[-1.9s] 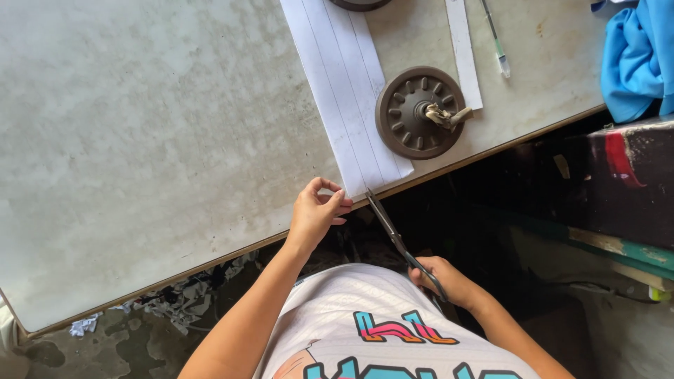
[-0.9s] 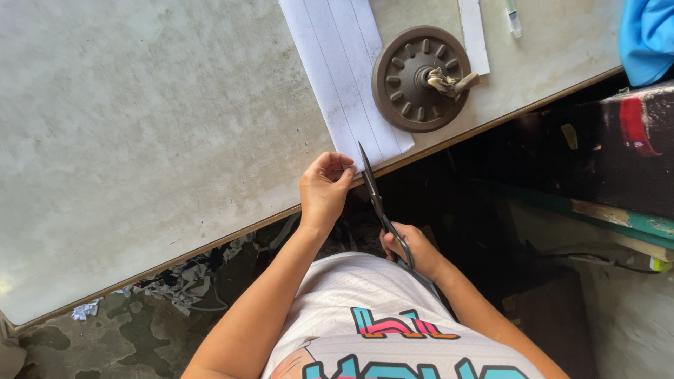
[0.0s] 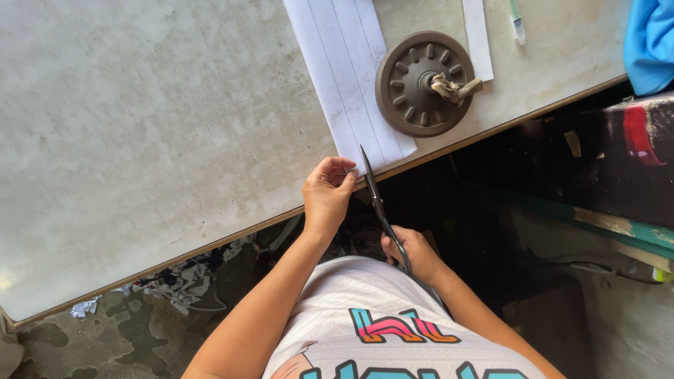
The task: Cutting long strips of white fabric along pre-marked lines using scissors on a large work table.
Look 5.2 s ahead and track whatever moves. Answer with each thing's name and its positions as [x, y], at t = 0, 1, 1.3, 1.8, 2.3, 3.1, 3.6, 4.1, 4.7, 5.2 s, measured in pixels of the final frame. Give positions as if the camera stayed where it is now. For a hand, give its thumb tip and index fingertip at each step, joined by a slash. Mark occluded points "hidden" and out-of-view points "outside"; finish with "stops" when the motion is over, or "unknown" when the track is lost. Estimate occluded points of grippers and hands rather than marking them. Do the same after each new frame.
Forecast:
large black tailor's scissors: [380, 213] [378, 210] [377, 206] [376, 199] [374, 192] [373, 187] [369, 175] [364, 156] stops
long white fabric strip: hidden hidden hidden hidden hidden [349, 146] [348, 146] [346, 142] [342, 130] [343, 130]
left hand: [354, 175]/[354, 166] [353, 176]/[353, 168] [353, 176]/[355, 167] [354, 176]/[356, 167] [354, 177]/[356, 168] [339, 149]/[338, 137] [339, 148]/[338, 136] [340, 147]/[338, 136] [323, 108]/[322, 99] [328, 113]/[327, 100]
right hand: [378, 234]/[387, 254] [374, 236]/[389, 260] [373, 229]/[387, 256] [371, 222]/[387, 252] [368, 214]/[384, 244] [367, 209]/[383, 239] [361, 195]/[377, 227] [354, 173]/[370, 208] stops

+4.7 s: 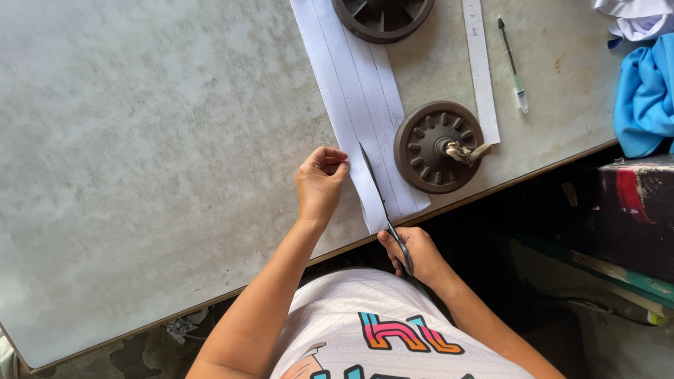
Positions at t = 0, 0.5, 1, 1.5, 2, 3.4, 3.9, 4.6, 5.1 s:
large black tailor's scissors: [384, 210] [384, 208] [380, 195] [376, 185] [374, 179] [366, 157] [362, 146] [356, 126] [354, 117]
long white fabric strip: [363, 186] [364, 186] [363, 184] [360, 178] [356, 167] [350, 147] [348, 138] [341, 120] [337, 110]
left hand: [346, 165]/[345, 158] [350, 170]/[349, 158] [350, 169]/[349, 158] [351, 170]/[350, 159] [341, 145]/[340, 134] [335, 122]/[333, 110] [333, 121]/[333, 114] [327, 106]/[323, 95] [322, 91]/[318, 85]
right hand: [375, 229]/[391, 261] [375, 228]/[392, 259] [371, 217]/[388, 250] [366, 205]/[385, 237] [366, 201]/[383, 231] [359, 177]/[380, 207] [354, 167]/[375, 197] [347, 147]/[371, 178] [344, 137]/[367, 169]

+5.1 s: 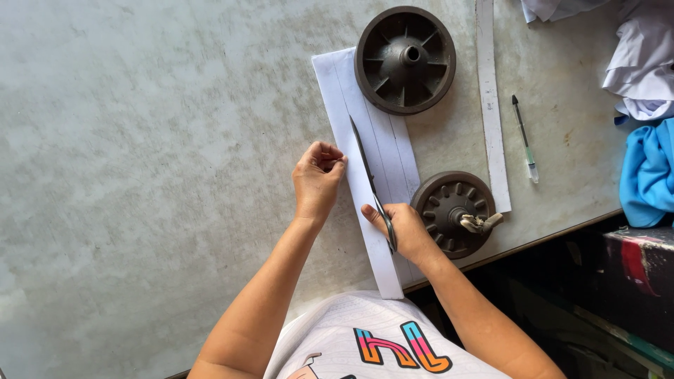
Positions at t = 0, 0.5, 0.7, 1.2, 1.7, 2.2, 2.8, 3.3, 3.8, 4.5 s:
large black tailor's scissors: [373, 184] [368, 170] [368, 169] [365, 159] [360, 145] [355, 124] [352, 123] [380, 186] [422, 204] [449, 190]
long white fabric strip: [358, 181] [356, 178] [358, 178] [355, 174] [354, 177] [353, 172] [335, 163] outside hidden hidden
left hand: [344, 162]/[341, 157] [344, 158]/[338, 150] [336, 130]/[330, 121] [333, 127]/[330, 124] [333, 128]/[329, 125] [333, 126]/[328, 125] [303, 116]/[295, 112] outside unknown
right hand: [362, 204]/[384, 235] [358, 188]/[380, 219] [358, 189]/[379, 220] [355, 180]/[376, 210] [350, 165]/[371, 198] [346, 142]/[366, 175] [346, 142]/[365, 171] [380, 206]/[397, 231] [404, 238]/[422, 258] [480, 226]/[480, 209]

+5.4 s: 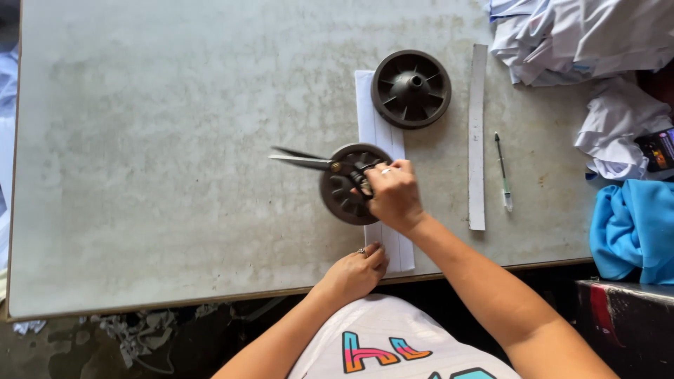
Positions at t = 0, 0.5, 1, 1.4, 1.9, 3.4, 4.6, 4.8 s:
large black tailor's scissors: [335, 166] [386, 58] [400, 49] [334, 42] [313, 56] [419, 321] [413, 318] [413, 317]
round dark spoked wheel weight: [411, 89] [411, 89] [406, 89] [357, 78] [342, 81] [347, 118] stops
left hand: [379, 263]/[382, 263] [400, 233]/[403, 228] [408, 210]/[392, 150] [405, 210]/[389, 153] [407, 207]/[392, 157] [384, 256]/[393, 253] [388, 261]/[393, 255] [389, 263]/[393, 255]
right hand: [363, 189]/[367, 176] [381, 104]/[401, 104] [398, 91]/[414, 83] [347, 81]/[360, 73] [332, 90]/[344, 84] [417, 352]/[427, 373] [407, 344]/[411, 367] [407, 344]/[411, 367]

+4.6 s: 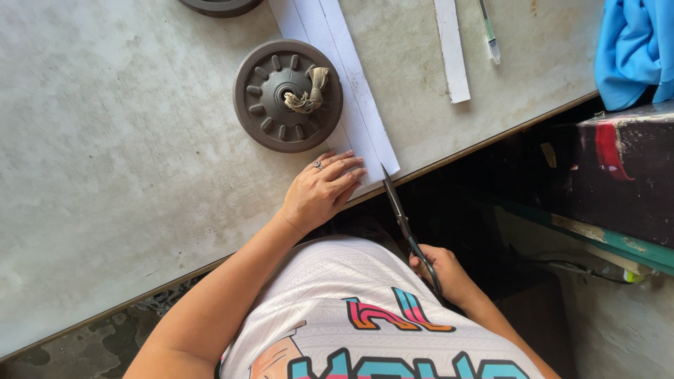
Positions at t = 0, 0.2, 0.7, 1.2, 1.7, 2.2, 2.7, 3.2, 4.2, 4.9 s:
large black tailor's scissors: [405, 227] [405, 227] [404, 225] [404, 225] [403, 222] [402, 221] [403, 218] [402, 212] [396, 194] [395, 188]
left hand: [360, 181]/[364, 172] [363, 183]/[364, 172] [378, 183]/[371, 174] [375, 173]/[366, 182] [376, 175]/[369, 183] [379, 180]/[373, 175] [377, 175]/[377, 179] [381, 184]/[378, 184] [384, 185]/[379, 190] [382, 177]/[379, 182]
right hand: [405, 257]/[414, 274] [405, 256]/[414, 273] [403, 258]/[414, 274] [404, 259]/[420, 276] [400, 256]/[415, 273] [402, 254]/[424, 272] [400, 249]/[418, 269] [398, 242]/[414, 263] [391, 219]/[407, 244] [391, 213]/[407, 240]

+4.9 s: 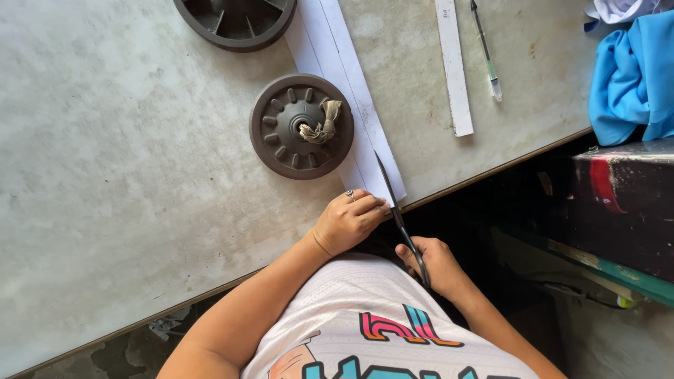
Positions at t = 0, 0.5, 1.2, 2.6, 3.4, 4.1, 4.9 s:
large black tailor's scissors: [398, 216] [396, 208] [391, 192] [380, 169] [379, 165] [377, 158] [381, 158]
round brown weight with cloth knot: [301, 126] [301, 126] [301, 126] [301, 126] [301, 126] [301, 126] [295, 144]
left hand: [388, 207]/[385, 211] [388, 208]/[386, 213] [387, 208]/[386, 213] [380, 209]/[374, 221] [380, 212]/[381, 218] [365, 172]/[352, 151] [330, 152]/[321, 135]
right hand: [394, 241]/[410, 267] [393, 235]/[408, 261] [387, 219]/[400, 247] [373, 192]/[388, 220] [372, 189]/[390, 218] [373, 182]/[388, 213] [377, 182]/[393, 213]

